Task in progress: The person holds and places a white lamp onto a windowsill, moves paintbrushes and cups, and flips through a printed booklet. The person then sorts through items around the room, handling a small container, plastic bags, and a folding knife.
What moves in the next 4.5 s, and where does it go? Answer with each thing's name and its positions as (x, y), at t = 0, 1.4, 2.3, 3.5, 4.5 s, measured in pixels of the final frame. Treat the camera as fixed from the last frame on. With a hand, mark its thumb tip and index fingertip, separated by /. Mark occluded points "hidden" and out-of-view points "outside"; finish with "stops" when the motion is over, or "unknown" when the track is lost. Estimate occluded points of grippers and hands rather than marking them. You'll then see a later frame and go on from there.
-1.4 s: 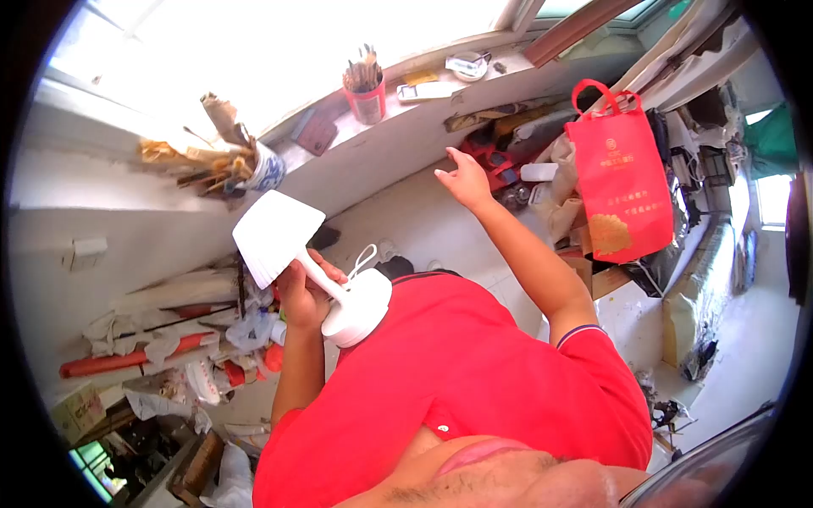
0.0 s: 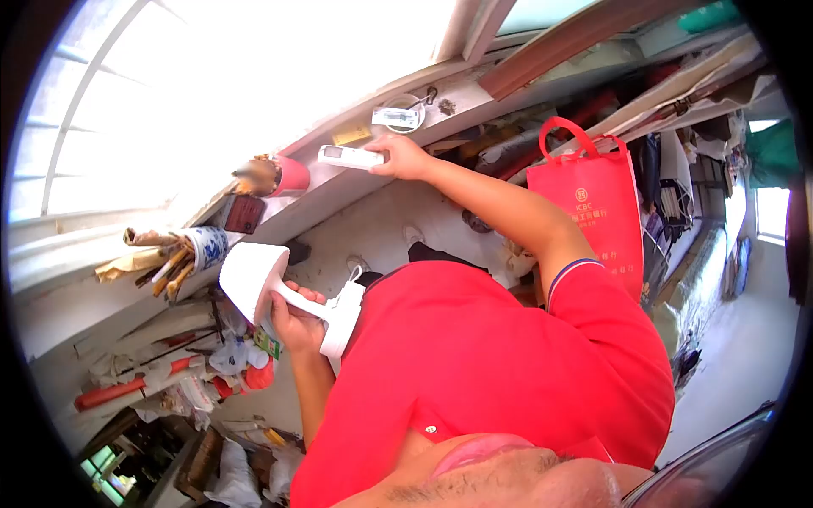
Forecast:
white table lamp: (282, 292) (290, 275) (284, 283) (288, 277) (291, 285)
white remote control: (352, 157) (539, 76) hidden hidden hidden
small white cup with packet: (400, 114) (400, 114) (412, 110) (460, 88) (460, 88)
small yellow block: (352, 133) (352, 133) (352, 133) (350, 138) (359, 148)
left hand: (268, 293)/(290, 287) (278, 275)/(299, 269) (270, 285)/(292, 279) (272, 275)/(296, 271) (275, 286)/(297, 282)
right hand: (373, 170)/(368, 147) (544, 74)/(548, 72) (433, 112)/(435, 104) (371, 141)/(367, 123) (374, 162)/(376, 159)

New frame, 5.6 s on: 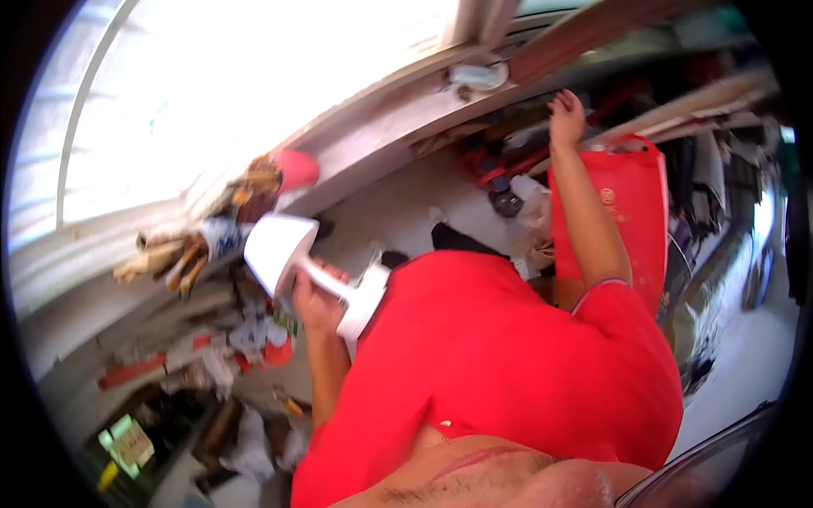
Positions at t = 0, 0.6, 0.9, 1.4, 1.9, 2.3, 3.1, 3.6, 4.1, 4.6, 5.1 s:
white table lamp: (307, 267) (394, 189) (395, 159) (405, 165) (440, 189) (424, 165) (436, 119) (421, 125) (415, 102) (410, 97) (403, 110)
left hand: (296, 269)/(315, 264) (403, 195)/(398, 177) (410, 175)/(403, 152) (413, 166)/(411, 152) (427, 215)/(421, 197) (366, 215)/(351, 207) (236, 435)/(213, 406) (230, 440)/(206, 414) (236, 480)/(218, 466) (235, 451)/(221, 431) (242, 365)/(240, 330)
right hand: (555, 99)/(561, 90) (422, 237)/(421, 208) (420, 193)/(406, 166) (422, 215)/(399, 180) (441, 194)/(421, 172) (441, 151)/(411, 139) (438, 99)/(422, 77) (431, 98)/(415, 76) (415, 100)/(409, 73) (410, 114)/(403, 92) (412, 132)/(412, 114)

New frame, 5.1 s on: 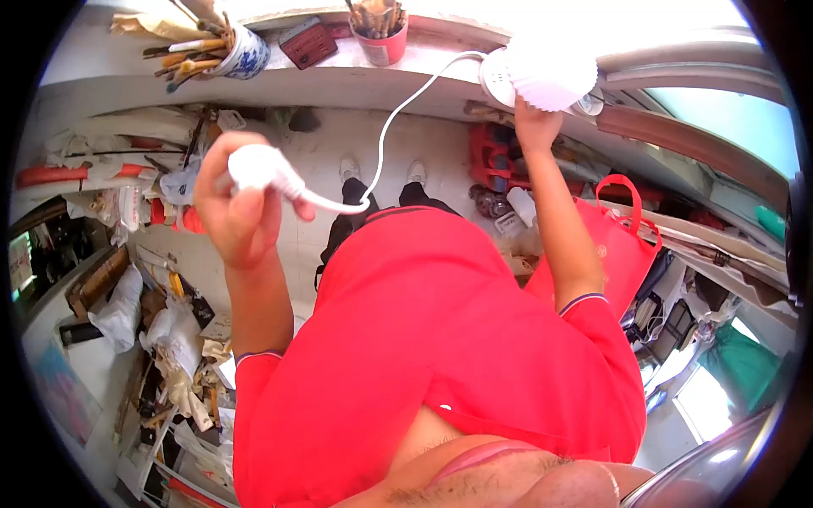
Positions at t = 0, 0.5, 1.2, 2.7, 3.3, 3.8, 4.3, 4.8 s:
red cup of paintbrushes: (380, 34) (380, 34) (380, 34) (380, 34) (383, 35) (432, 36) (455, 39) (453, 43)
left hand: (246, 192)/(263, 143) (677, 74)/(629, 37) (623, 58)/(622, 10) (482, 111)/(495, 64) (384, 65)/(341, 29) (438, 64)/(413, 33) (462, 68)/(433, 38) (463, 68)/(437, 43)
right hand: (522, 93)/(534, 80) (577, 112)/(578, 115) (578, 100)/(598, 87) (599, 138)/(606, 126) (509, 168)/(506, 160) (505, 196)/(502, 190) (505, 179)/(509, 167) (513, 106)/(531, 106)

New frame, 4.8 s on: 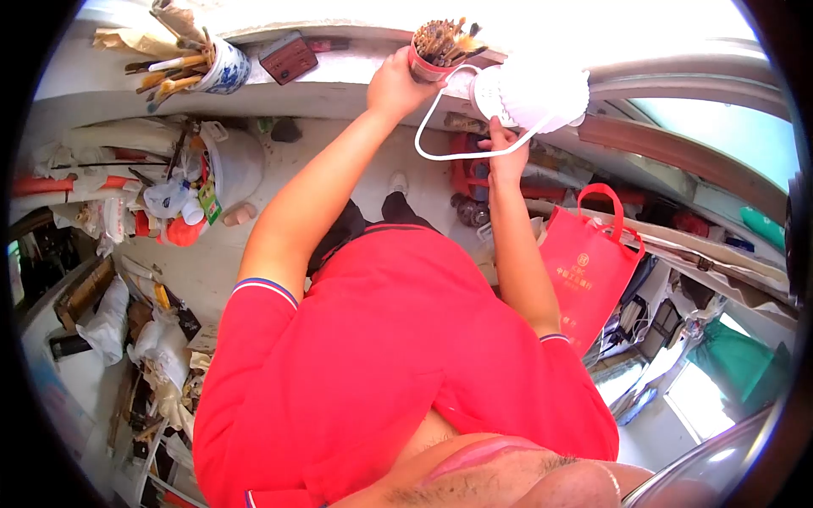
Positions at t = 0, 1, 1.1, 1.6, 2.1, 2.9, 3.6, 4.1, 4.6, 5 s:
white table lamp: (531, 93) (556, 97) (558, 98) (560, 100) stops
red cup of paintbrushes: (433, 57) (474, 65) (477, 66) (487, 70) stops
dark square power adapter: (288, 58) (288, 58) (288, 58) (288, 58) (288, 58) (288, 58) (417, 186) (613, 219) (664, 178) (686, 180)
left hand: (443, 83)/(417, 58) (480, 95)/(455, 63) (482, 98)/(458, 65) (490, 101)/(464, 71) (489, 106)/(463, 58) (269, 75)/(239, 66) (402, 197)/(402, 165) (471, 196)/(477, 184) (429, 198)/(431, 194) (413, 194)/(413, 189)
right hand: (493, 120)/(511, 119) (528, 96)/(542, 85) (526, 95)/(541, 85) (532, 104)/(550, 94) (536, 108)/(549, 100) (503, 197)/(503, 189) (478, 225)/(480, 198) (612, 226)/(604, 221) (665, 179)/(657, 174) (686, 178)/(682, 172)

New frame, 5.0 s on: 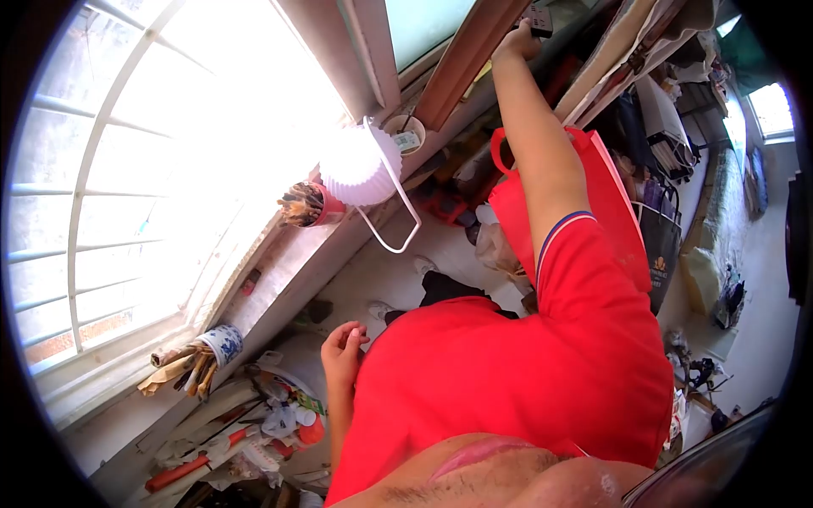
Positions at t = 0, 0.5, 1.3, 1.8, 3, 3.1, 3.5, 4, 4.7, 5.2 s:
dark square power adapter: (537, 20) (539, 20) (536, 23) (532, 23) (499, 59) (498, 59) (501, 61) (501, 101) (430, 270) (412, 280)
left hand: (356, 331)/(358, 324) (358, 319)/(360, 314) (356, 312)/(361, 310) (357, 312)/(362, 309) (359, 316)/(364, 313) (359, 316)/(364, 313) (360, 319)/(366, 316) (361, 320)/(365, 316) (400, 288)/(408, 258) (413, 314)/(382, 264)
right hand: (532, 22)/(525, 23) (533, 15)/(523, 23) (528, 22)/(520, 25) (526, 25)/(516, 25) (486, 54)/(508, 53) (486, 54)/(512, 52) (491, 57)/(509, 55) (514, 106)/(515, 99) (448, 292)/(433, 304) (457, 286)/(442, 246)

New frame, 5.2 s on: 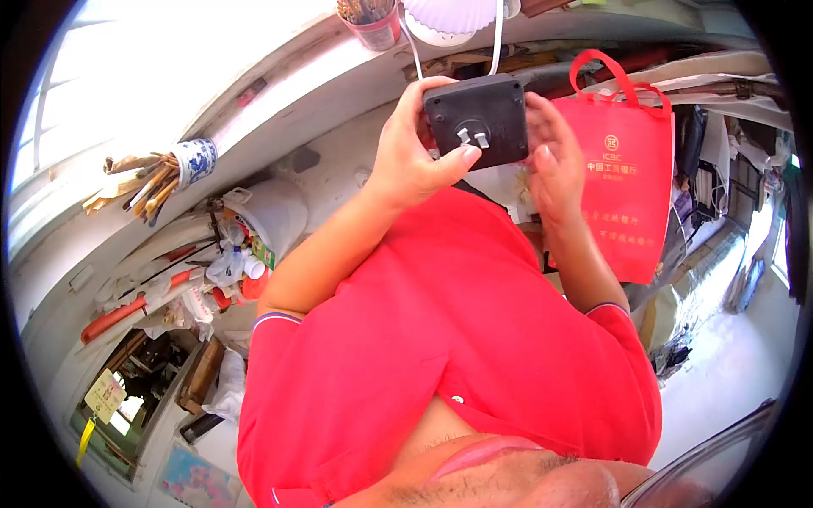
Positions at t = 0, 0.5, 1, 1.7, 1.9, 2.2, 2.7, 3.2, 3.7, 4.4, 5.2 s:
dark square power adapter: (476, 122) (585, 82) (615, 33) (660, 26) hidden hidden hidden hidden hidden hidden hidden
blue-and-white pot of brushes: (192, 163) (192, 163) (192, 163) (192, 163) (192, 163) (192, 163) (192, 163) (192, 163) (191, 164) (253, 117) (325, 59)
left hand: (480, 152)/(455, 85) (426, 198)/(427, 142) (348, 198)/(352, 188) (380, 106)/(385, 112) (384, 103)/(391, 108) (388, 105)/(393, 112) (352, 135)/(361, 136) (208, 189)/(210, 184) (181, 179)/(181, 169) (237, 117)/(248, 122) (299, 51)/(302, 61)
right hand: (539, 148)/(529, 102) (585, 106)/(577, 100) (612, 40)/(613, 54) (661, 35)/(646, 38) (659, 31)/(646, 32) (657, 25)/(649, 26) (617, 32)/(603, 31) (576, 102)/(567, 91) (442, 121)/(432, 118) (424, 121)/(416, 126) (465, 130)/(455, 136)

